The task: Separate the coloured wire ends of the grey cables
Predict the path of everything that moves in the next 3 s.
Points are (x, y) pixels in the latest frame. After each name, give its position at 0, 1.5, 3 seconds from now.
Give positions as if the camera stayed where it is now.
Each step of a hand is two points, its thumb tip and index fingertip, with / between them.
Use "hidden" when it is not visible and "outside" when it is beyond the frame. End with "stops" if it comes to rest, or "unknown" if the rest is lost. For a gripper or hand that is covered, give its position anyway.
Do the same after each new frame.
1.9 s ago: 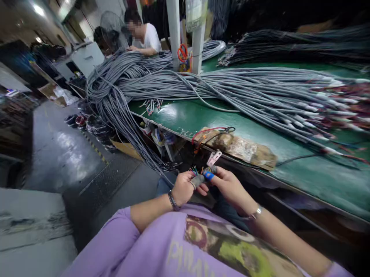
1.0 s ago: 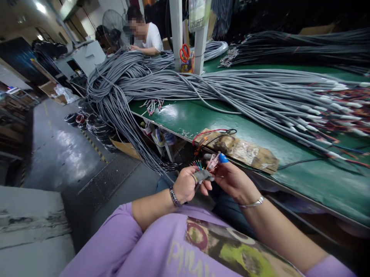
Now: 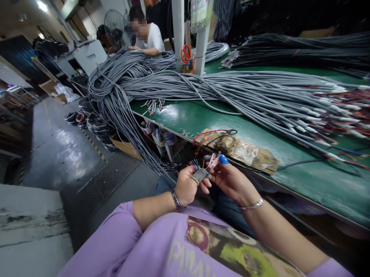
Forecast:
grey cable with coloured wire ends: (198, 168) (197, 174) (171, 175)
left hand: (207, 169)/(207, 176) (204, 176)/(204, 176) (175, 177)/(174, 177)
right hand: (219, 155)/(211, 162) (209, 175)/(210, 179) (233, 168)/(227, 171)

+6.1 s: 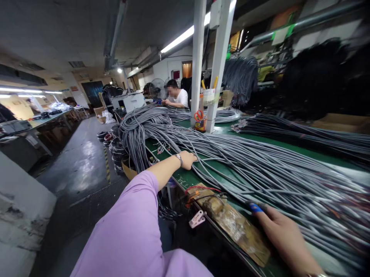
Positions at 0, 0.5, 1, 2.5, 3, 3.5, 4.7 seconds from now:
bunch of grey cables with coloured wire ends: hidden hidden hidden (241, 188) (98, 173) (95, 201) (140, 246)
left hand: (189, 166)/(194, 161) (193, 164)/(200, 156) (196, 164)/(205, 156) (227, 191)/(235, 190) (102, 155)/(111, 171) (107, 195)/(105, 206) (137, 247)/(142, 237)

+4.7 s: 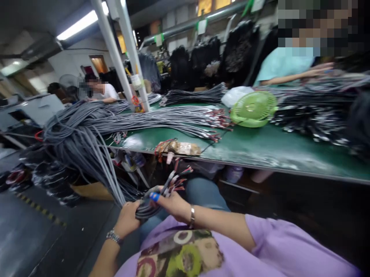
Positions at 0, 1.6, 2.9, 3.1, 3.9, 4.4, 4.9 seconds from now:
bunch of grey cables with coloured wire ends: (148, 206) (160, 187) (163, 179) (157, 178) (162, 179) (161, 178) (154, 176)
left hand: (145, 218)/(144, 209) (172, 196)/(169, 208) (172, 173)/(171, 181) (167, 172)/(168, 181) (172, 177)/(170, 188) (173, 178)/(171, 189) (164, 172)/(163, 182)
right hand: (151, 194)/(150, 197) (169, 188)/(170, 187) (167, 186)/(171, 191) (172, 178)/(174, 185) (169, 173)/(173, 180) (170, 175)/(174, 182) (172, 177)/(177, 185)

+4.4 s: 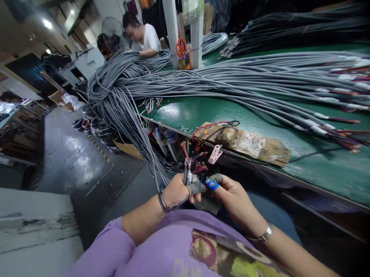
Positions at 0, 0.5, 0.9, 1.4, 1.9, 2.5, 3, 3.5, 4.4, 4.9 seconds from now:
bunch of grey cables with coloured wire ends: (190, 178) (180, 172) (192, 178) (184, 176) (186, 177) (190, 179) (189, 178) (188, 178) (186, 178) (183, 175)
left hand: (209, 186)/(201, 197) (197, 172)/(191, 182) (210, 189)/(200, 197) (202, 180)/(194, 191) (202, 181)/(197, 193) (208, 188)/(198, 199) (207, 184)/(199, 195) (205, 184)/(199, 196) (203, 183)/(197, 196) (200, 178)/(195, 190)
right hand: (206, 181)/(208, 188) (208, 185)/(211, 194) (202, 182)/(206, 186) (218, 170)/(216, 176) (203, 182)/(205, 187) (205, 180)/(203, 181) (205, 177)/(205, 181) (206, 174)/(209, 181) (202, 181)/(204, 185) (202, 179)/(202, 183)

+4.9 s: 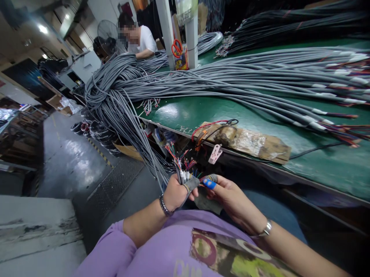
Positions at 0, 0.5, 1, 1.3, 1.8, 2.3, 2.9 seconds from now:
bunch of grey cables with coloured wire ends: (184, 176) (183, 176) (182, 176) (180, 176) (181, 181) (179, 172) (192, 165)
left hand: (200, 178)/(196, 191) (199, 176)/(196, 189) (198, 177)/(195, 190) (196, 175)/(193, 188) (196, 180)/(193, 194) (198, 177)/(193, 185) (208, 174)/(205, 178)
right hand: (203, 180)/(203, 184) (202, 182)/(205, 188) (203, 180)/(206, 187) (200, 184)/(204, 190) (199, 184)/(201, 186) (218, 173)/(213, 178) (221, 148)/(217, 160)

